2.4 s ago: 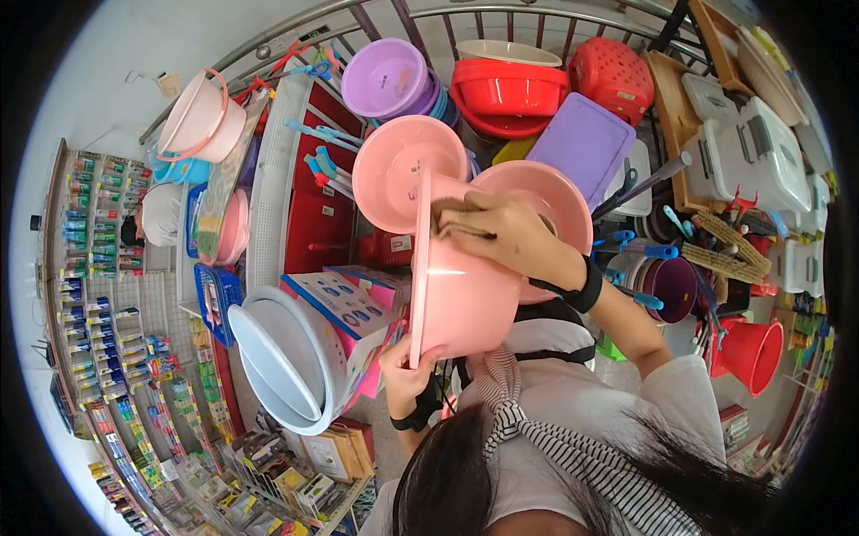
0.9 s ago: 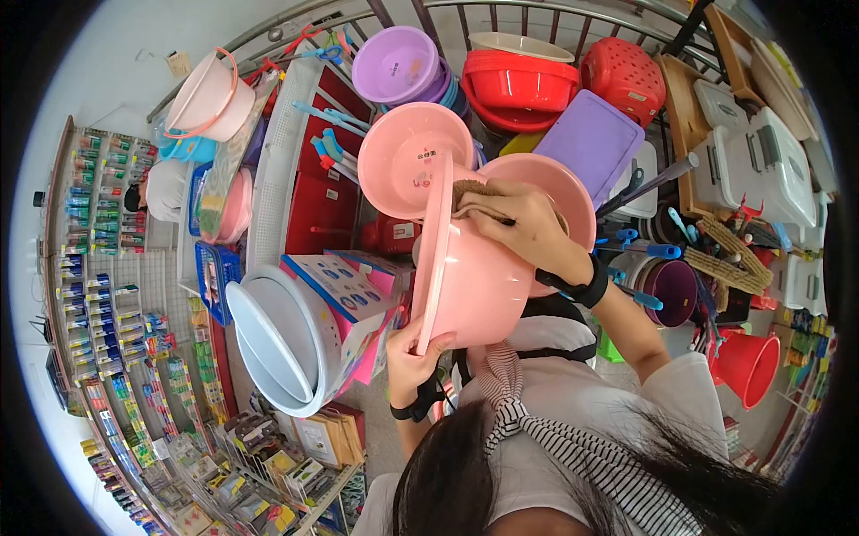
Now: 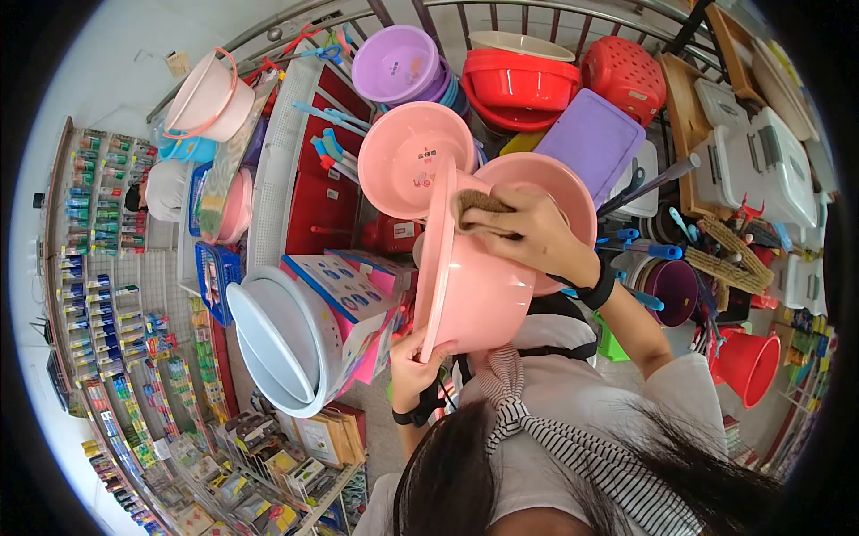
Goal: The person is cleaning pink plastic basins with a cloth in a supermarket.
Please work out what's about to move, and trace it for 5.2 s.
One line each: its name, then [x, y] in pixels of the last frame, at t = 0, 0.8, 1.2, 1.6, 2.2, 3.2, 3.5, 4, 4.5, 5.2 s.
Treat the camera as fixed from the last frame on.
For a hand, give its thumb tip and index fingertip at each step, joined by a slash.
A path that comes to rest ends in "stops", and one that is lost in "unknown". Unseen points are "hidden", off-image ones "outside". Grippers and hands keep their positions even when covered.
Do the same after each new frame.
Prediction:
pink plastic basin: [471, 265] [468, 272] [463, 269] [458, 266] [462, 260] [477, 264] [480, 263] [478, 268] [460, 256] [435, 257]
brown cleaning cloth: [481, 210] [474, 233] [478, 241] [458, 202] [469, 211] [486, 217] [487, 217] [487, 221] [505, 248] [468, 228]
left hand: [455, 342]/[446, 323] [457, 343]/[448, 323] [448, 335]/[440, 323] [444, 336]/[433, 323] [464, 332]/[451, 314] [477, 334]/[464, 315] [476, 338]/[465, 319] [477, 336]/[467, 320] [460, 327]/[445, 314] [456, 336]/[441, 327]
right hand: [491, 235]/[475, 221] [483, 251]/[470, 236] [485, 257]/[474, 245] [467, 226]/[455, 213] [463, 218]/[461, 217] [478, 219]/[482, 213] [476, 222]/[479, 220] [479, 236]/[476, 228] [471, 320]/[444, 296] [466, 238]/[448, 212]

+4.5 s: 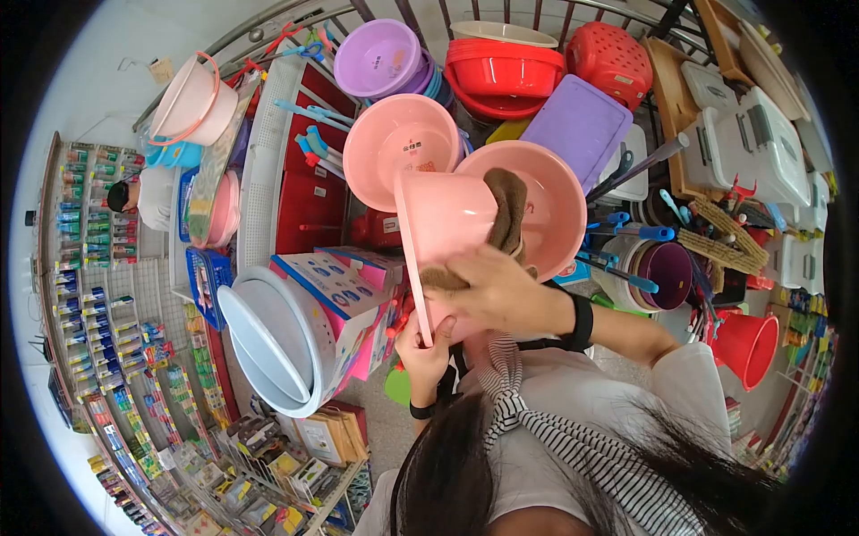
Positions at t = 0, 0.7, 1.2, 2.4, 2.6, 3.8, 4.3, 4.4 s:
pink plastic basin: [446, 245] [420, 247] [414, 231] [377, 218] [384, 213] [410, 226] [436, 243] [436, 241]
brown cleaning cloth: [490, 234] [450, 215] [482, 233] [428, 200] [439, 246] [475, 236] [504, 222] [500, 215]
left hand: [449, 318]/[434, 305] [446, 327]/[430, 318] [463, 318]/[451, 292] [408, 299]/[391, 274] [390, 306]/[382, 280] [412, 310]/[401, 299] [420, 332]/[411, 314] [418, 335]/[410, 315]
right hand: [458, 310]/[429, 286] [448, 226]/[428, 200] [451, 227]/[446, 209] [429, 222]/[404, 179] [426, 277]/[385, 247] [453, 193]/[424, 158] [488, 212]/[452, 184] [491, 197]/[466, 171]

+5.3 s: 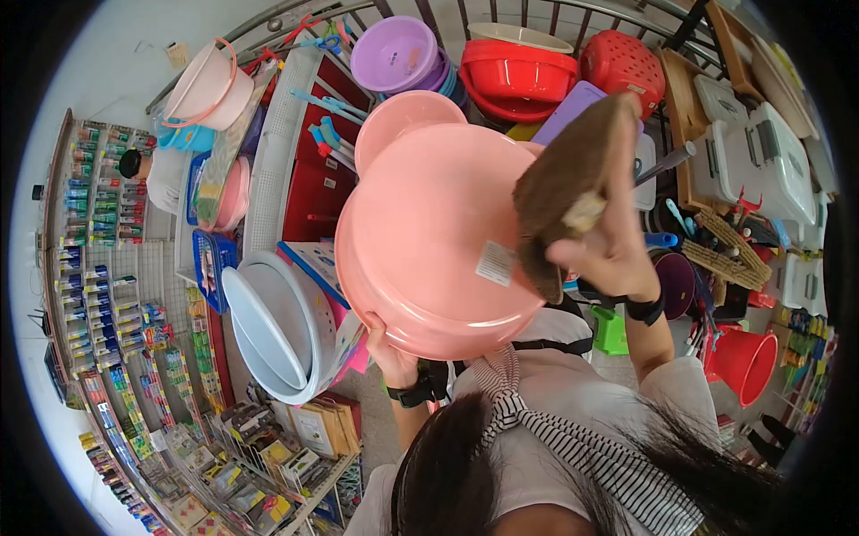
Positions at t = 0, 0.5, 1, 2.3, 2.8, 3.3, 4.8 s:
pink plastic basin: [440, 241] [444, 245] [447, 249] [437, 254] [436, 250] [414, 248] [425, 220]
brown cleaning cloth: [564, 190] [505, 187] [490, 244] [473, 278] [467, 234] [473, 241] [468, 170]
right hand: [577, 238]/[618, 107] [508, 215]/[495, 164] [459, 285]/[420, 266] [496, 284]/[467, 277] [484, 232]/[454, 216] [483, 242]/[453, 218] [488, 197]/[469, 150]

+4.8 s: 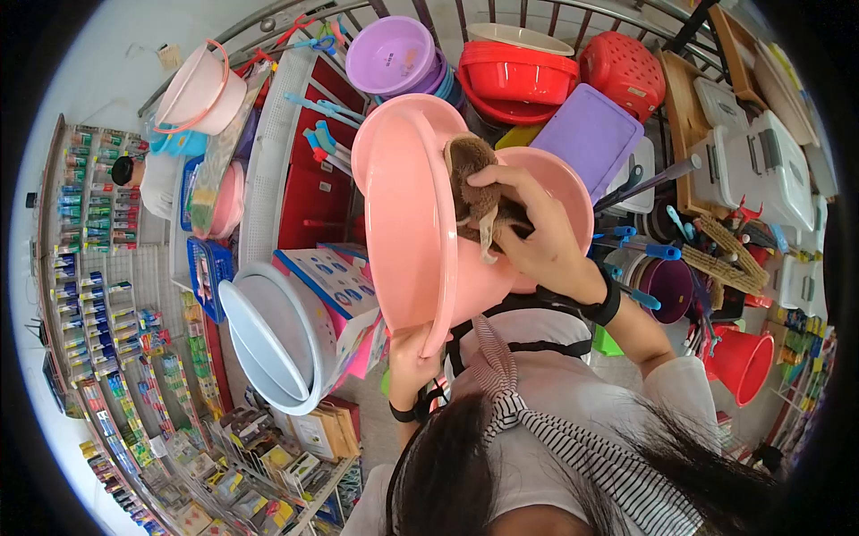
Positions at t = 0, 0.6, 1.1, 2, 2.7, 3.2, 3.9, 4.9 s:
pink plastic basin: [429, 237] [417, 235] [427, 217] [417, 236] [400, 227] [427, 220] [433, 224] [426, 244]
brown cleaning cloth: [478, 194] [488, 221] [491, 226] [448, 310] [460, 237] [461, 250] [469, 263] [498, 224]
left hand: [440, 339]/[444, 332] [440, 332]/[444, 327] [440, 330]/[441, 282] [404, 285]/[401, 268] [412, 285]/[401, 267] [428, 292]/[413, 277] [452, 297]/[441, 288] [447, 336]/[455, 309]
right hand: [498, 222]/[480, 174] [476, 218]/[489, 179] [465, 252]/[499, 209] [459, 344]/[440, 328] [461, 262]/[451, 221] [470, 270]/[440, 254] [482, 274]/[454, 261] [495, 200]/[482, 164]

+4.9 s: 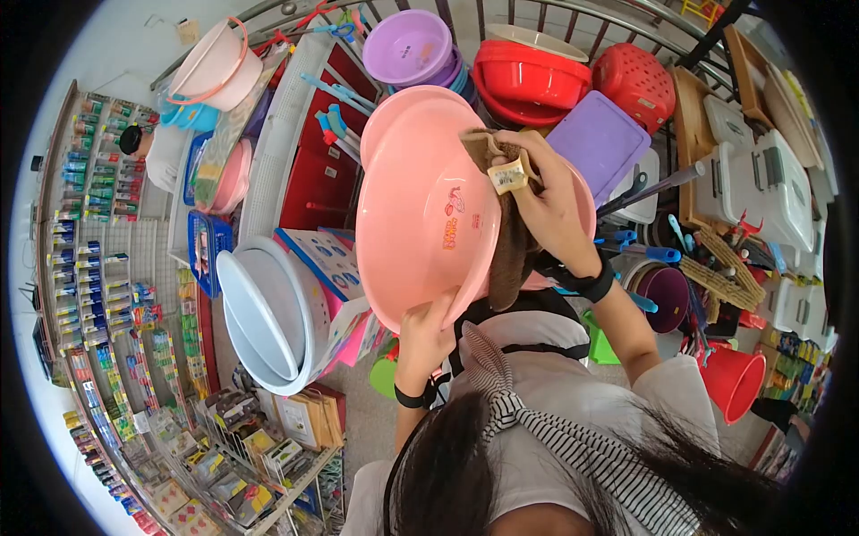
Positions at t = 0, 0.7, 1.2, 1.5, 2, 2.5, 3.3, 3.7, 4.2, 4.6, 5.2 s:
pink plastic basin: [432, 221] [458, 204] [427, 199] [434, 200] [463, 206] [460, 232] [450, 222] [449, 205] [439, 233] [450, 221] [448, 233]
brown cleaning cloth: [507, 201] [471, 272] [525, 193] [529, 195] [501, 238] [532, 232] [526, 229] [476, 265] [532, 237] stops
left hand: [446, 316]/[456, 288] [486, 293]/[467, 269] [438, 310]/[450, 287] [423, 307]/[434, 285] [463, 286]/[467, 265] [450, 312]/[452, 293] [421, 310]/[426, 298] [439, 288]/[444, 271] [422, 296]/[423, 293] [415, 291]/[421, 279] [422, 300]/[428, 281]
right hand: [506, 178]/[496, 141] [454, 291]/[465, 268] [518, 177]/[530, 156] [516, 182]/[529, 171] [487, 252]/[506, 235] [526, 180]/[538, 174] [510, 208]/[528, 211] [460, 273]/[479, 262] [535, 190]/[540, 193] [516, 212]/[535, 208] [532, 193]/[541, 192]

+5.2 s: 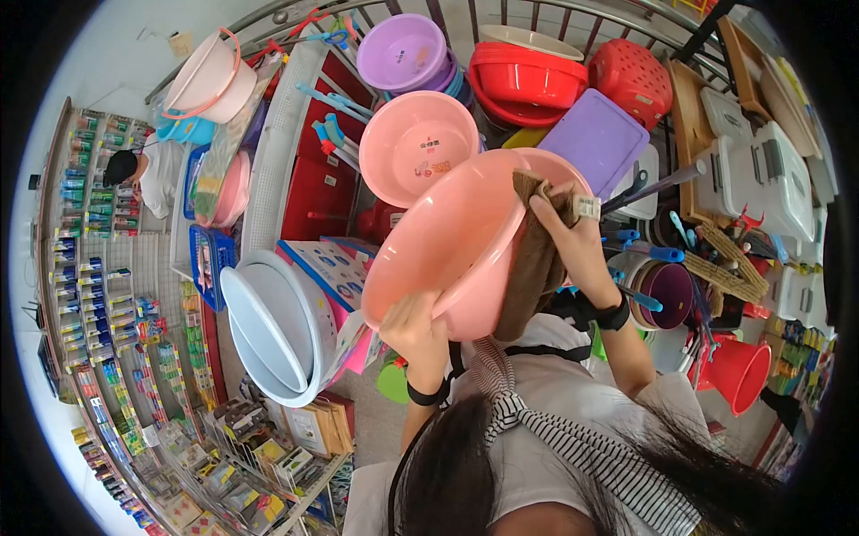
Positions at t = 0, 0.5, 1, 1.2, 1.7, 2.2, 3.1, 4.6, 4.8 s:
pink plastic basin: [452, 247] [441, 245] [447, 232] [460, 229] [434, 245] [422, 253] [454, 255] [451, 240] [451, 256]
brown cleaning cloth: [536, 241] [538, 235] [536, 237] [520, 267] [538, 244] [529, 247] [526, 269] [484, 279] [528, 262]
left hand: [429, 313]/[434, 295] [434, 310]/[437, 294] [446, 307]/[453, 289] [455, 299]/[464, 279] [421, 315]/[421, 313] [400, 309]/[396, 314] [435, 302]/[436, 301] [442, 293]/[445, 286] [431, 303]/[432, 297]
right hand: [536, 204]/[545, 202] [532, 199]/[538, 196] [527, 228]/[547, 225] [503, 274]/[527, 267] [531, 224]/[540, 224] [520, 228]/[523, 219] [510, 246]/[516, 238] [470, 278]/[484, 268] [515, 239]/[521, 232]

